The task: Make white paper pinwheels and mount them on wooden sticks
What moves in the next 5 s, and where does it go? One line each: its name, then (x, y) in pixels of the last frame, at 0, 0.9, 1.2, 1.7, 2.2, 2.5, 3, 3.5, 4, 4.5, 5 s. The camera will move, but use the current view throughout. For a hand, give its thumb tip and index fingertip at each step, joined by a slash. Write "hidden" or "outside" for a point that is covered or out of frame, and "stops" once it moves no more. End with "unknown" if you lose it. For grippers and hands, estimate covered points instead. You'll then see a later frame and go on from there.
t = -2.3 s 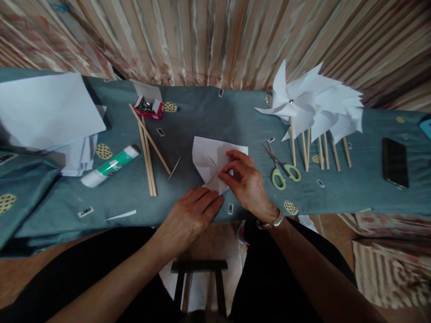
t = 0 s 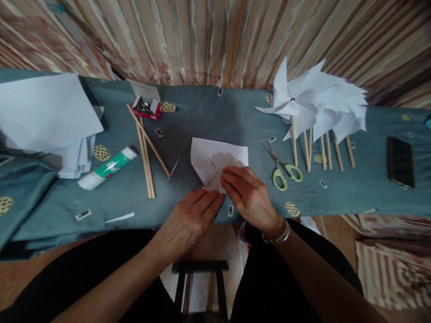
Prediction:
white paper pinwheel: (218, 168) (219, 168) (218, 169) (219, 169) (215, 164) (218, 168) (216, 164) (213, 161) (217, 164) (221, 165) (239, 179)
left hand: (215, 211)/(224, 199) (215, 210)/(223, 200) (214, 210)/(223, 198) (213, 205)/(226, 191) (186, 178)/(201, 167) (211, 190)/(221, 178) (230, 190)/(226, 193) (221, 188)/(220, 192) (232, 197)/(231, 194) (225, 192)/(224, 195) (221, 206)/(225, 204)
right hand: (225, 183)/(217, 180) (228, 185)/(211, 176) (224, 186)/(210, 177) (243, 159)/(231, 147) (249, 160)/(241, 158) (258, 165)/(249, 162) (263, 166)/(254, 161) (269, 177)/(258, 170) (259, 183)/(252, 164) (268, 180)/(259, 162) (261, 208)/(251, 193)

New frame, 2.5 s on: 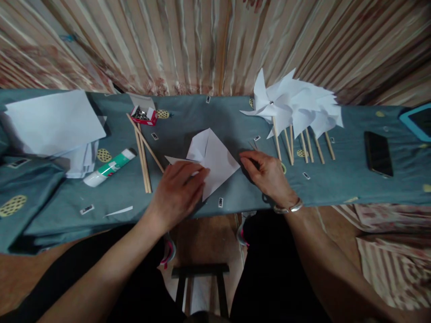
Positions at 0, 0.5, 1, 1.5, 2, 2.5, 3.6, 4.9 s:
white paper pinwheel: (205, 162) (206, 161) (203, 158) (206, 160) (211, 161) (226, 172) (224, 172) (223, 172)
left hand: (200, 181)/(208, 171) (219, 183)/(217, 187) (211, 182)/(211, 186) (221, 189)/(221, 187) (215, 186)/(215, 189) (211, 198)/(215, 196) (216, 201)/(224, 191) (215, 202)/(225, 191)
right hand: (243, 160)/(236, 158) (247, 160)/(240, 157) (253, 170)/(244, 164) (245, 176)/(237, 159) (252, 172)/(244, 156) (247, 197)/(237, 184) (230, 176)/(228, 179) (228, 175)/(227, 178)

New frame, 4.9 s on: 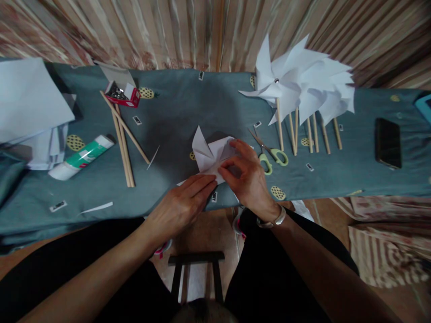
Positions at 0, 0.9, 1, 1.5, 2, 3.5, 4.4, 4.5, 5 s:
white paper pinwheel: (216, 163) (216, 163) (216, 163) (215, 164) (215, 161) (208, 169) stops
left hand: (207, 197)/(218, 185) (207, 197)/(218, 186) (208, 197)/(218, 186) (208, 194)/(219, 185) (196, 182)/(208, 176) (202, 202)/(208, 198) (204, 208)/(210, 200) (206, 208)/(211, 199) (208, 208)/(217, 199)
right hand: (223, 167)/(220, 170) (226, 171)/(214, 167) (225, 173)/(211, 167) (223, 175)/(206, 168) (245, 152)/(236, 139) (251, 184)/(234, 182) (228, 184)/(226, 187) (224, 183)/(222, 184) (217, 176)/(212, 171)

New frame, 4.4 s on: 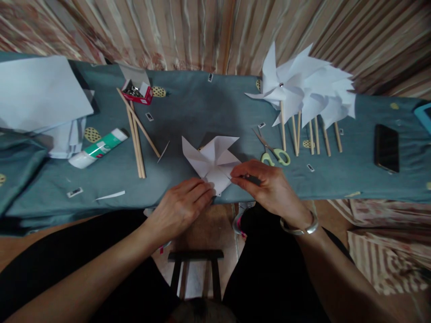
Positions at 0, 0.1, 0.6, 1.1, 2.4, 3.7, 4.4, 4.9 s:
left hand: (210, 200)/(215, 193) (211, 200)/(216, 192) (213, 201)/(222, 193) (213, 201)/(221, 192) (213, 195)/(223, 185) stops
right hand: (233, 179)/(231, 181) (230, 177)/(227, 179) (223, 171)/(218, 166) (221, 169)/(214, 163) (233, 179)/(225, 176) (225, 179)/(215, 169) stops

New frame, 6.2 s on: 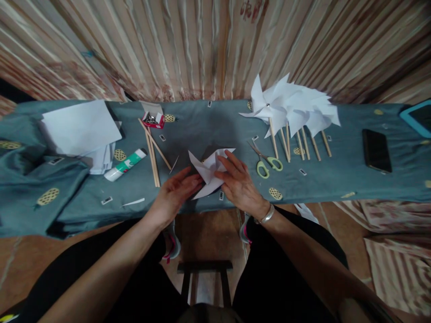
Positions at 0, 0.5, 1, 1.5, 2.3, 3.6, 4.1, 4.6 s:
white paper pinwheel: (213, 173) (213, 173) (212, 163) (217, 164) (219, 166) (207, 158) (200, 160) (69, 117)
left hand: (201, 181)/(197, 168) (193, 164)/(207, 168) (213, 168)/(213, 161) (224, 169)/(215, 158) (223, 168)/(217, 161) (210, 159)/(206, 156) (202, 160)/(199, 157) (74, 116)/(69, 118)
right hand: (225, 181)/(214, 177) (224, 179)/(213, 177) (222, 186)/(214, 166) (228, 185)/(218, 165) (226, 187)/(217, 169) (210, 158)/(216, 150) (201, 160)/(207, 150) (184, 141)/(182, 142)

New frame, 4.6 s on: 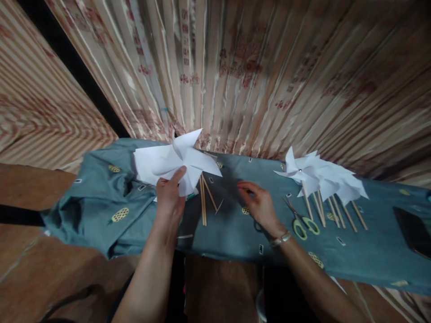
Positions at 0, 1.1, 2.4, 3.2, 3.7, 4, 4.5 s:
white paper pinwheel: (184, 164) (164, 164) (176, 165) (199, 172) (245, 185) (255, 185) (251, 185)
small metal thumbtack: hidden hidden hidden (245, 194) (262, 212) stops
left hand: (189, 165)/(182, 164) (166, 167)/(158, 160) (180, 169)/(172, 164) (204, 175)/(196, 170) (252, 187)/(242, 180) (262, 187)/(253, 180) (255, 188)/(249, 184)
right hand: (240, 188)/(235, 187) (205, 164)/(206, 165) (201, 164)/(203, 164) (242, 191)/(241, 192) (264, 212)/(258, 210) (270, 211)/(264, 210) (268, 219)/(261, 221)

